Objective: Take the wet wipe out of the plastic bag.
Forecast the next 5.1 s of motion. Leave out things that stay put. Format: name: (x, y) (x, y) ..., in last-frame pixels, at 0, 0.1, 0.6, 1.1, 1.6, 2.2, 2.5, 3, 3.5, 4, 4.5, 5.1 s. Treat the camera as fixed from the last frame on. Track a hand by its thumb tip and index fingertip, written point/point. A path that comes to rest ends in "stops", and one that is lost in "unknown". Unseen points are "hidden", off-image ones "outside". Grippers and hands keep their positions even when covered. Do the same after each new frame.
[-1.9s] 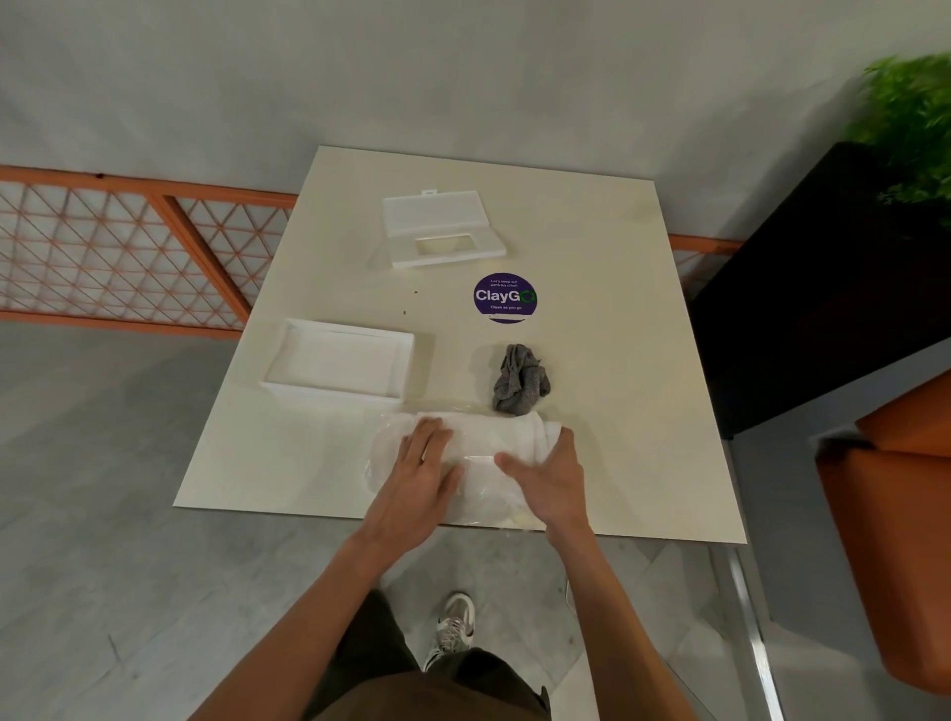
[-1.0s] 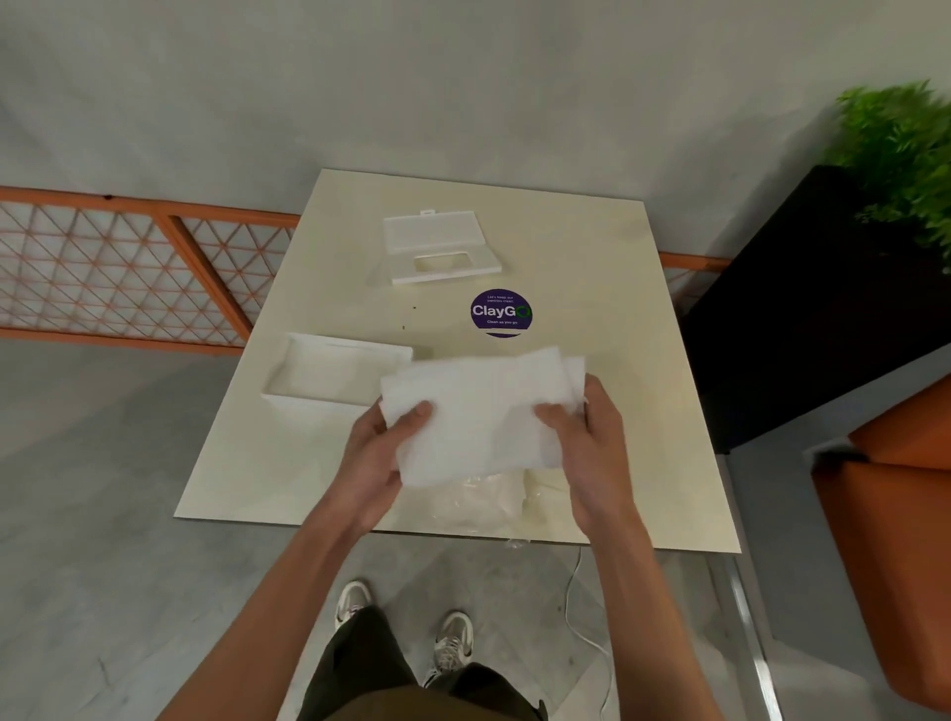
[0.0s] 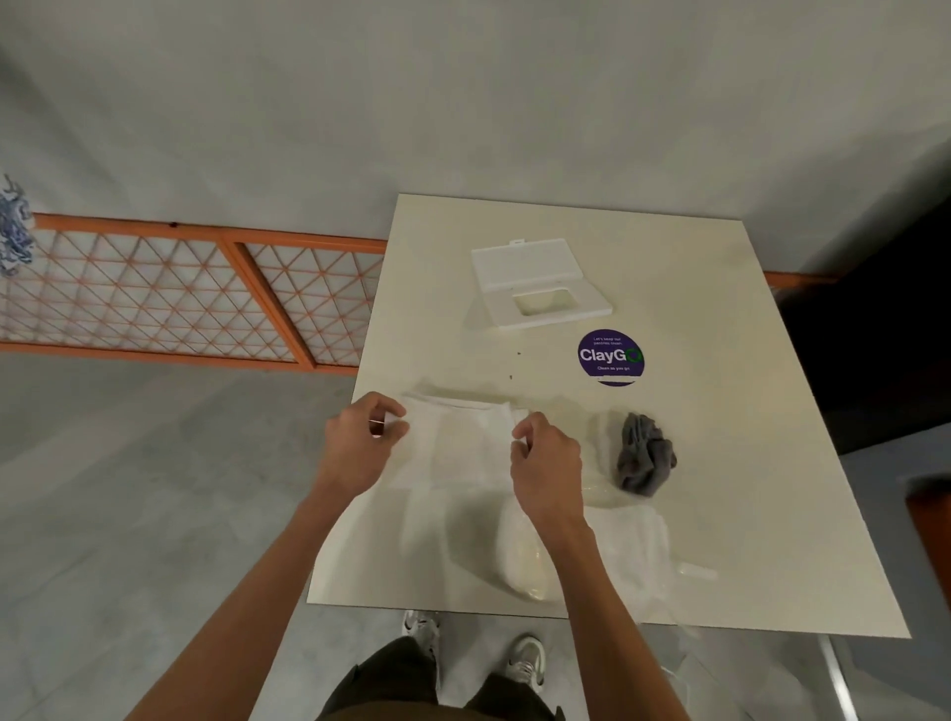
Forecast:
stack of white wet wipes: (458, 442) (460, 438) (464, 432) (465, 431) (450, 420) (463, 432) (464, 431) (461, 431) (456, 417) (455, 423) (459, 432) (459, 432)
left hand: (403, 424)/(402, 418) (405, 422)/(406, 413) (420, 427)/(420, 401) (417, 427)/(410, 414) (416, 389)/(410, 389) (418, 416)/(408, 418) (416, 412)/(408, 395) (394, 392)/(404, 388) (429, 386)/(435, 368) (416, 396)/(425, 370) (425, 399)/(433, 395) (423, 401)/(434, 395)
right hand: (526, 443)/(519, 434) (528, 444)/(524, 435) (532, 455)/(526, 449) (529, 458)/(525, 448) (467, 424)/(471, 395) (514, 425)/(530, 423) (514, 432)/(529, 428) (515, 431)/(532, 417) (487, 409)/(497, 371) (505, 408)/(489, 392) (510, 409)/(487, 394) (521, 407)/(499, 396)

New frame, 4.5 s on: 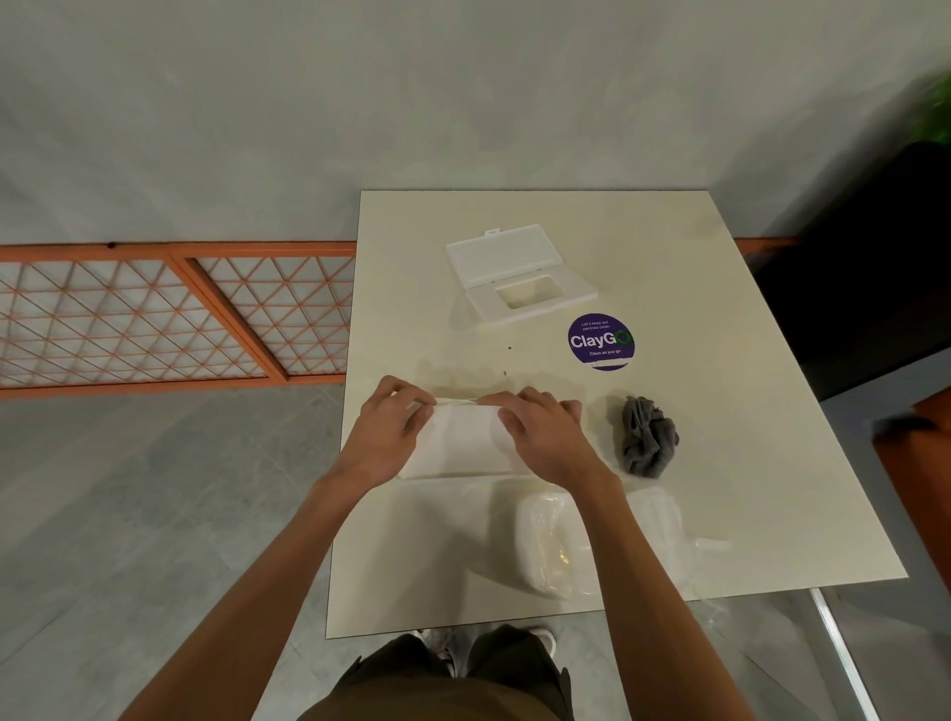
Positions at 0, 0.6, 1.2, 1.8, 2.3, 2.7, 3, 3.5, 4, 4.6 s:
stack of white wet wipes: hidden hidden hidden hidden hidden hidden (640, 523) (677, 525) (725, 521) (694, 510)
clear plastic bag of wipes: (582, 543) (582, 543) (582, 543) (582, 543) (719, 575) (751, 591) (736, 598) (728, 601) (702, 593) (818, 689)
left hand: (423, 408)/(432, 404) (421, 411)/(431, 403) (420, 462)/(424, 424) (434, 460)/(464, 409) (593, 485)/(594, 479) (626, 544)/(623, 522) (624, 562)/(620, 531) (615, 562)/(609, 527) (613, 565)/(605, 533) (621, 499)/(627, 480)
right hand: (512, 409)/(487, 395) (523, 406)/(499, 396) (488, 457)/(486, 414) (510, 441)/(486, 407) (690, 481)/(679, 472) (678, 520)/(678, 510) (672, 533)/(667, 509) (718, 509)/(725, 505) (775, 502)/(783, 481) (746, 505)/(751, 472)

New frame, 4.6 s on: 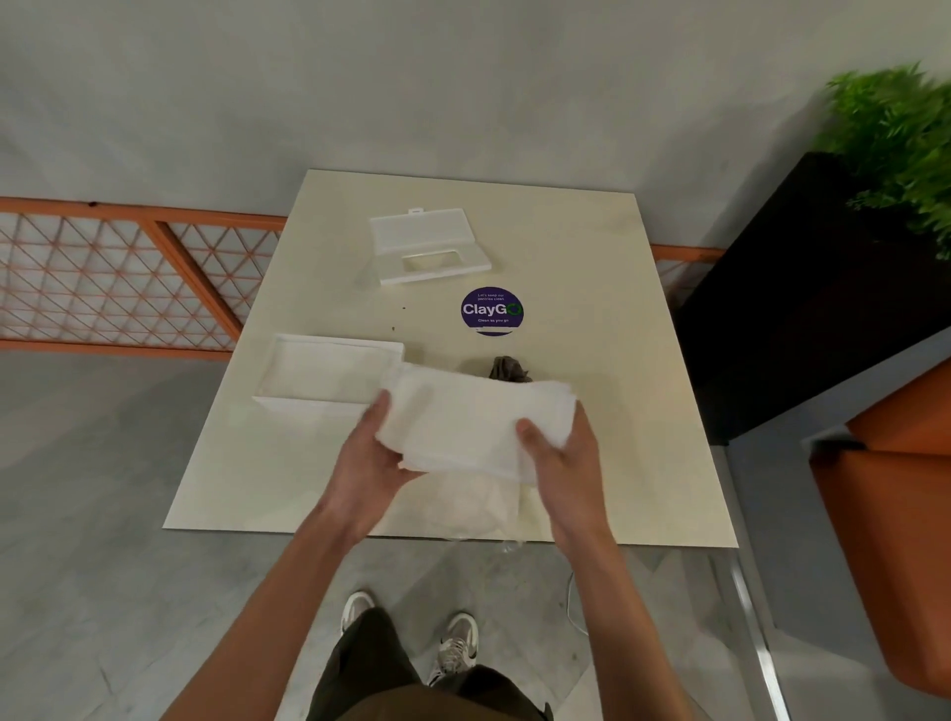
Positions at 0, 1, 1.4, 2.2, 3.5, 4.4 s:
stack of white wet wipes: (475, 424) (450, 463) (425, 468) (414, 463) (409, 457) (416, 444)
left hand: (395, 397)/(427, 397) (384, 457)/(381, 446) (388, 468)/(388, 459) (383, 478)/(373, 460) (389, 471)/(364, 458) (399, 448)/(387, 438)
right hand: (525, 424)/(537, 398) (509, 460)/(504, 441) (429, 464)/(430, 463) (428, 467)/(435, 467) (430, 450)/(437, 458) (434, 437)/(441, 384)

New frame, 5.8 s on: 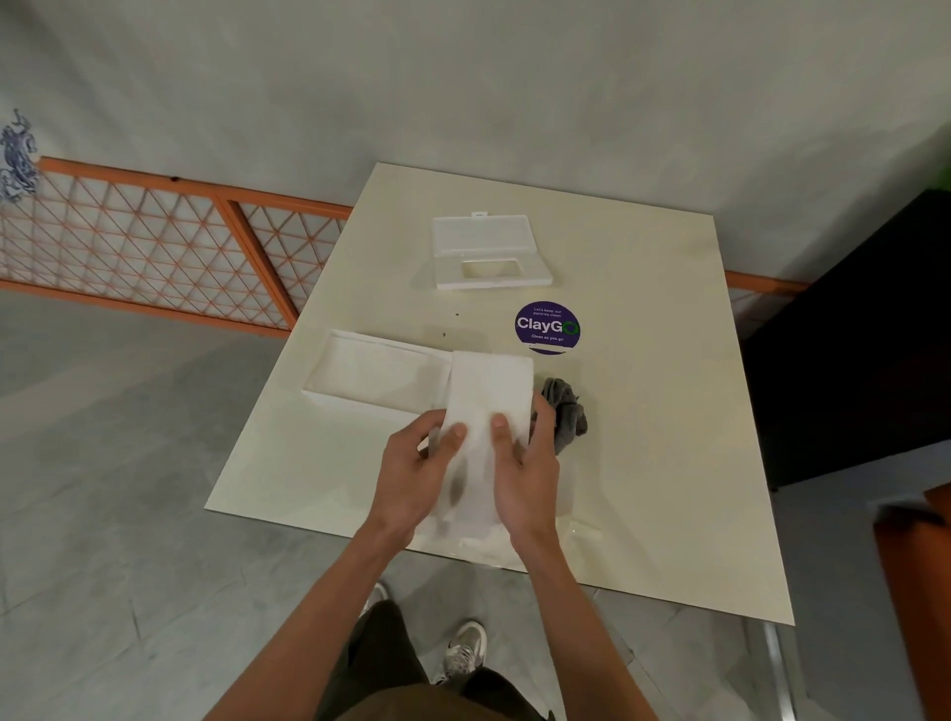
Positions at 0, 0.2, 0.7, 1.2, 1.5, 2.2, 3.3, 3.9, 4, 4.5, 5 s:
stack of white wet wipes: (483, 431) (491, 431) (492, 425) (432, 372) (374, 355) (263, 322) (283, 320) (323, 332) (323, 331) (329, 331) (331, 327)
folded white wet wipe: hidden hidden hidden hidden hidden (383, 323) (381, 368) hidden hidden hidden hidden
left hand: (458, 420)/(468, 417) (466, 425)/(470, 418) (442, 401)/(451, 409) (413, 361)/(423, 368) (366, 344)/(366, 335) (257, 317)/(250, 292) (265, 304)/(274, 299) (298, 305)/(320, 297) (298, 301)/(323, 295) stops
right hand: (502, 415)/(525, 390) (523, 389)/(526, 387) (549, 373)/(541, 380) (475, 340)/(475, 356) (381, 320)/(396, 289) (422, 308)/(438, 298) (405, 366)/(416, 341) (348, 293)/(386, 269) (346, 292)/(381, 269) (365, 286)/(379, 285) (363, 295)/(366, 301)

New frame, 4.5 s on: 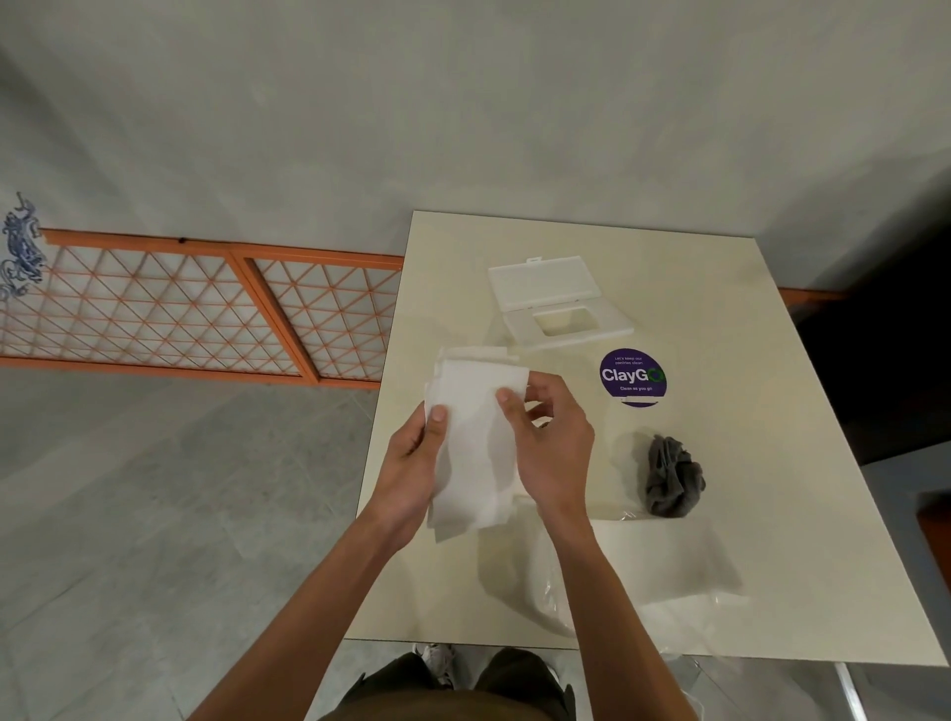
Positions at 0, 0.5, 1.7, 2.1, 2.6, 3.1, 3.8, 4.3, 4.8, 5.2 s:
stack of white wet wipes: (474, 440) (474, 434) (467, 443) (462, 428) (449, 420) (448, 421) (470, 422) (474, 422) (486, 408) (495, 439)
left hand: (439, 407)/(461, 394) (425, 401)/(447, 392) (415, 389)/(462, 400) (418, 374)/(438, 378) (446, 395)/(456, 383) (441, 396)/(455, 379) (431, 384)/(457, 383) (480, 402)/(479, 395) (479, 406)/(474, 402) (454, 415)/(451, 408)
right hand: (508, 387)/(518, 382) (516, 401)/(519, 407) (477, 417)/(482, 413) (485, 409)/(489, 412) (464, 386)/(475, 366) (457, 392)/(477, 381) (492, 383)/(489, 384) (508, 388)/(505, 397) (508, 405)/(503, 381) (539, 430)/(553, 406)

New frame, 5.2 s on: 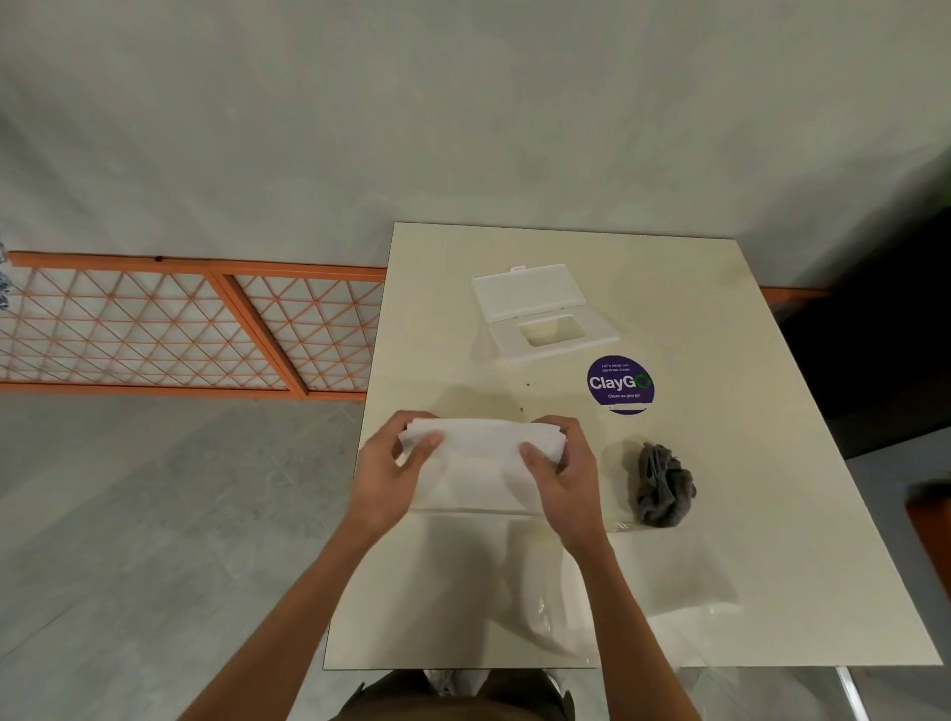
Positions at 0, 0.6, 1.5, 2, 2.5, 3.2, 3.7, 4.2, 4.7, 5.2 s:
stack of white wet wipes: (481, 458) (482, 463) (483, 470) (483, 471) (483, 474) (482, 477) (488, 476) stops
clear plastic bag of wipes: (632, 586) (632, 586) (632, 586) (632, 586) (632, 586) (632, 586) (632, 586) (656, 602) (627, 602) (617, 601)
left hand: (439, 434)/(435, 428) (444, 451)/(449, 412) (419, 463)/(414, 432) (412, 465)/(421, 457) (414, 489)/(458, 445) (434, 484)/(480, 438) (453, 490)/(475, 449) (632, 541)/(627, 522) (651, 632)/(630, 592) (665, 672)/(624, 591)
right hand: (526, 446)/(540, 421) (524, 455)/(521, 412) (549, 470)/(556, 459) (539, 478)/(542, 461) (532, 481)/(511, 436) (530, 482)/(487, 434) (524, 482)/(490, 444) (734, 513)/(742, 539) (701, 575)/(703, 569) (664, 592)/(672, 559)

